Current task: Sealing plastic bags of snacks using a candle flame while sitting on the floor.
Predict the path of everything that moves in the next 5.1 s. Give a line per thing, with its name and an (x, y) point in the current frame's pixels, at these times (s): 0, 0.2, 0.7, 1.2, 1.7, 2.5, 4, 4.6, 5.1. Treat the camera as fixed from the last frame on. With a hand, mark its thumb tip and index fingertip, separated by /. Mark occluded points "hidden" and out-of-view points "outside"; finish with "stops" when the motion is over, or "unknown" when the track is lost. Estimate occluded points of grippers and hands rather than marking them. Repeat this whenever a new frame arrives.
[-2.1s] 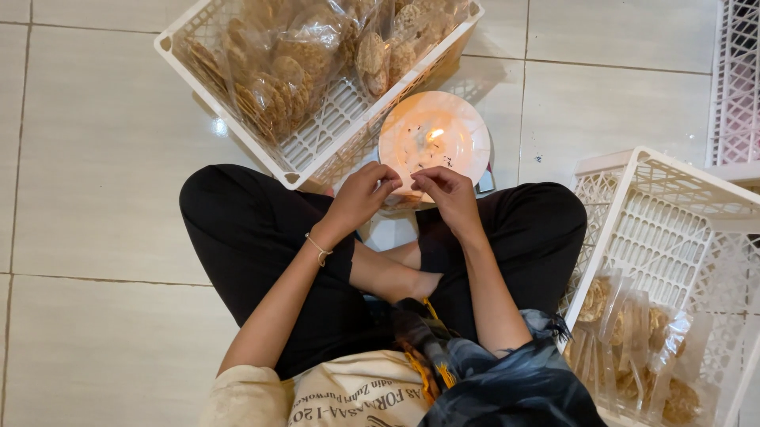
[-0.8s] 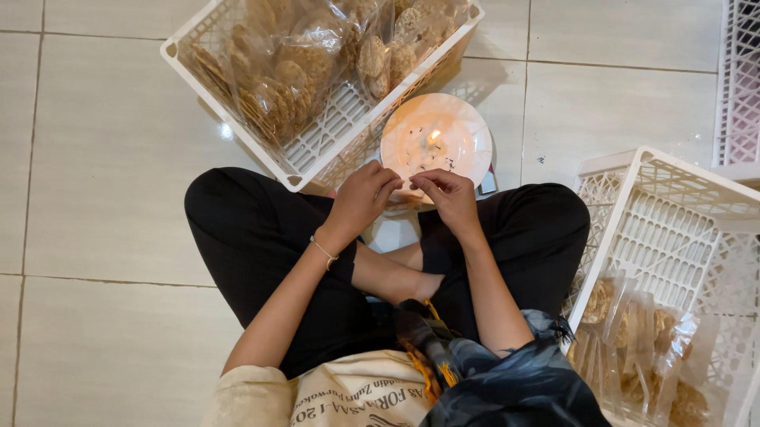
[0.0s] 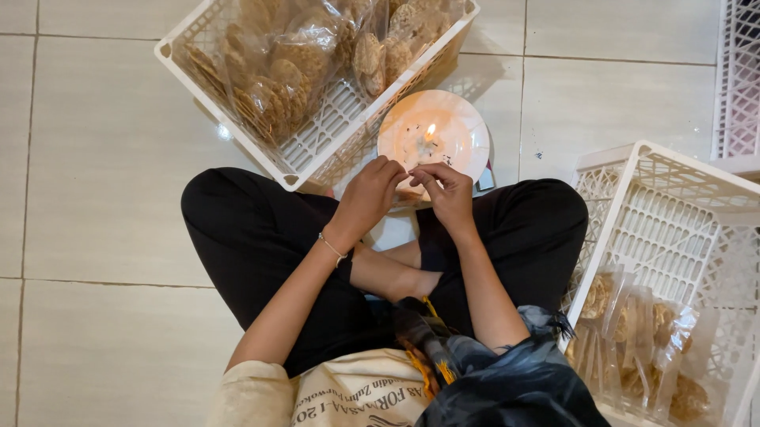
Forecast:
left hand: (405, 174)/(399, 181) (403, 176)/(396, 181) (395, 175)/(387, 180) (383, 172)/(379, 179) (376, 170)/(373, 179) (418, 177)/(416, 172) (403, 175)/(407, 181) (407, 186)/(405, 185) (400, 196)/(397, 196)
right hand: (416, 171)/(410, 174) (417, 171)/(412, 175) (424, 167)/(419, 171) (430, 167)/(424, 170) (431, 169)/(425, 171) (423, 176)/(418, 179) (409, 185)/(406, 171) (407, 192)/(404, 191) (413, 196)/(409, 194)

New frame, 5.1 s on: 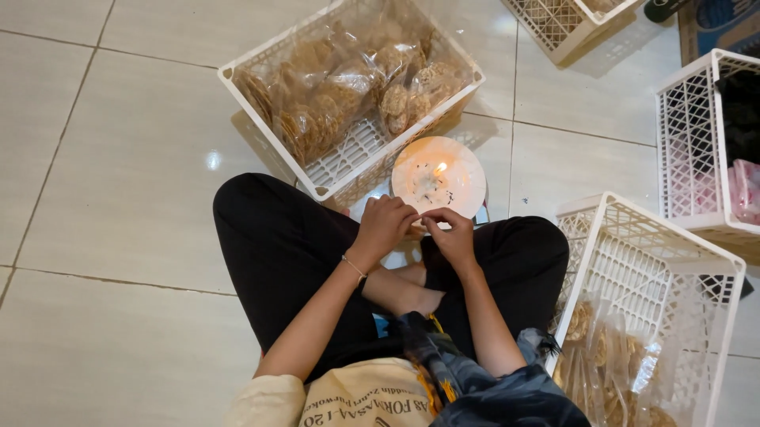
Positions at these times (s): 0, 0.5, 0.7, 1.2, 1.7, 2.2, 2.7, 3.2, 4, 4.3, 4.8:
clear plastic bag of round crackers: (417, 229) (419, 238) (419, 237) (423, 242) (425, 244) (423, 237) (414, 233) (411, 226) stops
left hand: (416, 216)/(412, 217) (414, 227)/(413, 222) (414, 231)/(410, 226) (419, 229)/(420, 230) (420, 236)/(423, 232) (418, 228)/(419, 226) (411, 216)/(410, 219) (407, 210)/(408, 212) stops

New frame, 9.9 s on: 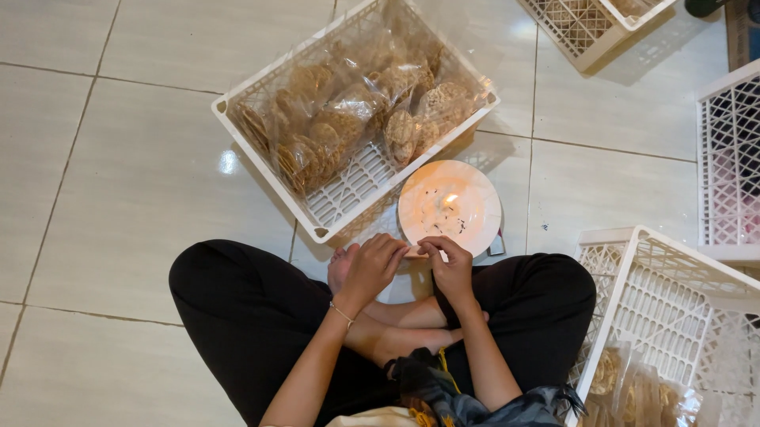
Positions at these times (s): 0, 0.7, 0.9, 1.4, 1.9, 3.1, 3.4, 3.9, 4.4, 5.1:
clear plastic bag of round crackers: (414, 257) (414, 252) (414, 249) (415, 253) (416, 268) (416, 285) (416, 287) (416, 284) (415, 279) (417, 277)
left hand: (407, 250)/(405, 251) (406, 248)/(407, 244) (408, 244)/(409, 240) (408, 246)/(407, 247) (416, 254)/(413, 255) (415, 267)/(410, 268) (412, 271)/(407, 266) (411, 263)/(408, 266) (408, 264)/(402, 264) (401, 257)/(402, 256)
right hand: (426, 242)/(418, 244) (426, 241)/(420, 241) (427, 241)/(421, 239) (425, 240)/(420, 235) (423, 250)/(420, 248) (424, 265)/(422, 260) (424, 265)/(420, 263) (417, 269)/(412, 267) (425, 259)/(422, 259) (440, 252)/(437, 252)

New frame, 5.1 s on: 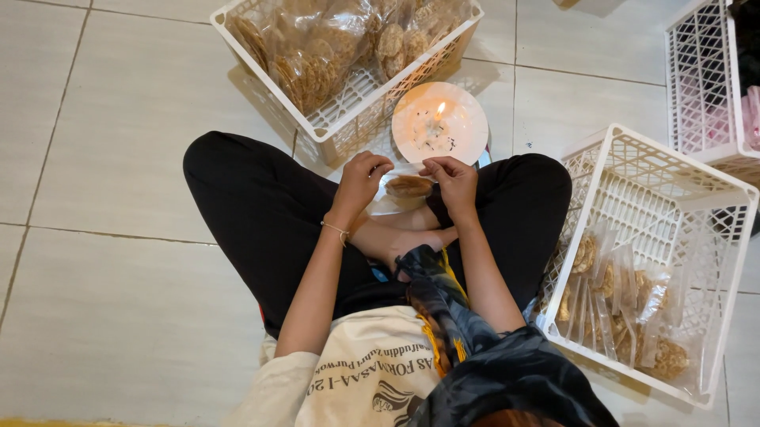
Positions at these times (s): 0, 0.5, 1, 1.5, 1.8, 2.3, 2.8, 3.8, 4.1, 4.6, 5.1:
clear plastic bag of round crackers: (406, 186) (405, 187) (406, 190) (420, 198) (419, 197) (416, 190) (414, 192) (406, 196) (406, 195) (411, 192) (412, 188)
left hand: (391, 167)/(392, 166) (383, 163)/(384, 166) (377, 162)/(376, 171) (417, 177)/(419, 169) (415, 173)/(409, 179) (414, 173)/(410, 180) (411, 177)/(407, 183) (405, 172)/(402, 179) (407, 172)/(400, 176) (393, 161)/(390, 160) (384, 160)/(384, 163)
right hand: (426, 162)/(423, 162) (428, 162)/(422, 161) (424, 166)/(419, 165) (417, 171)/(412, 171) (418, 171)/(414, 171) (420, 167)/(413, 171) (416, 171)/(409, 168) (417, 174)/(411, 177) (416, 173)/(411, 176) (436, 161)/(430, 165) (433, 152)/(429, 158)

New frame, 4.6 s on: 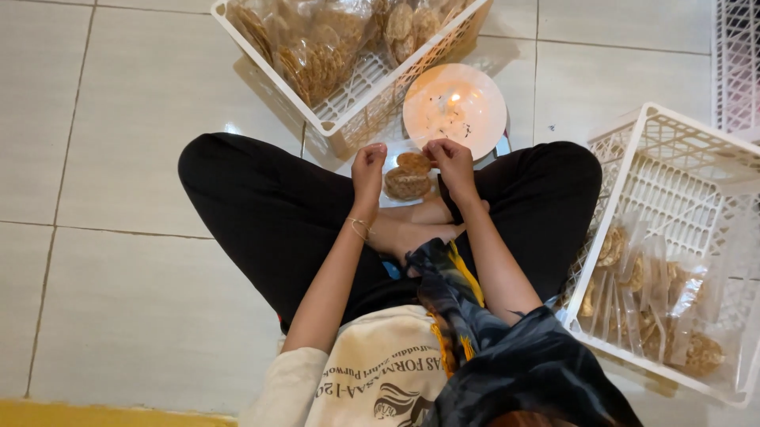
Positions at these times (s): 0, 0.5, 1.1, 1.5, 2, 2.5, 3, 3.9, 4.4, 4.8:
left hand: (387, 146)/(384, 145) (379, 143)/(379, 146) (385, 128)/(384, 133) (382, 127)/(382, 133) (381, 127)/(379, 133) (383, 130)/(382, 136) (385, 129)/(384, 134) (375, 134)/(370, 133) (401, 135)/(400, 131) (402, 134)/(396, 139)
right hand: (430, 143)/(425, 147) (428, 133)/(424, 139) (434, 127)/(429, 133) (434, 125)/(427, 131) (433, 125)/(429, 131) (432, 129)/(427, 132) (437, 132)/(430, 133) (425, 139)/(418, 143) (416, 144)/(410, 148) (413, 140)/(412, 139)

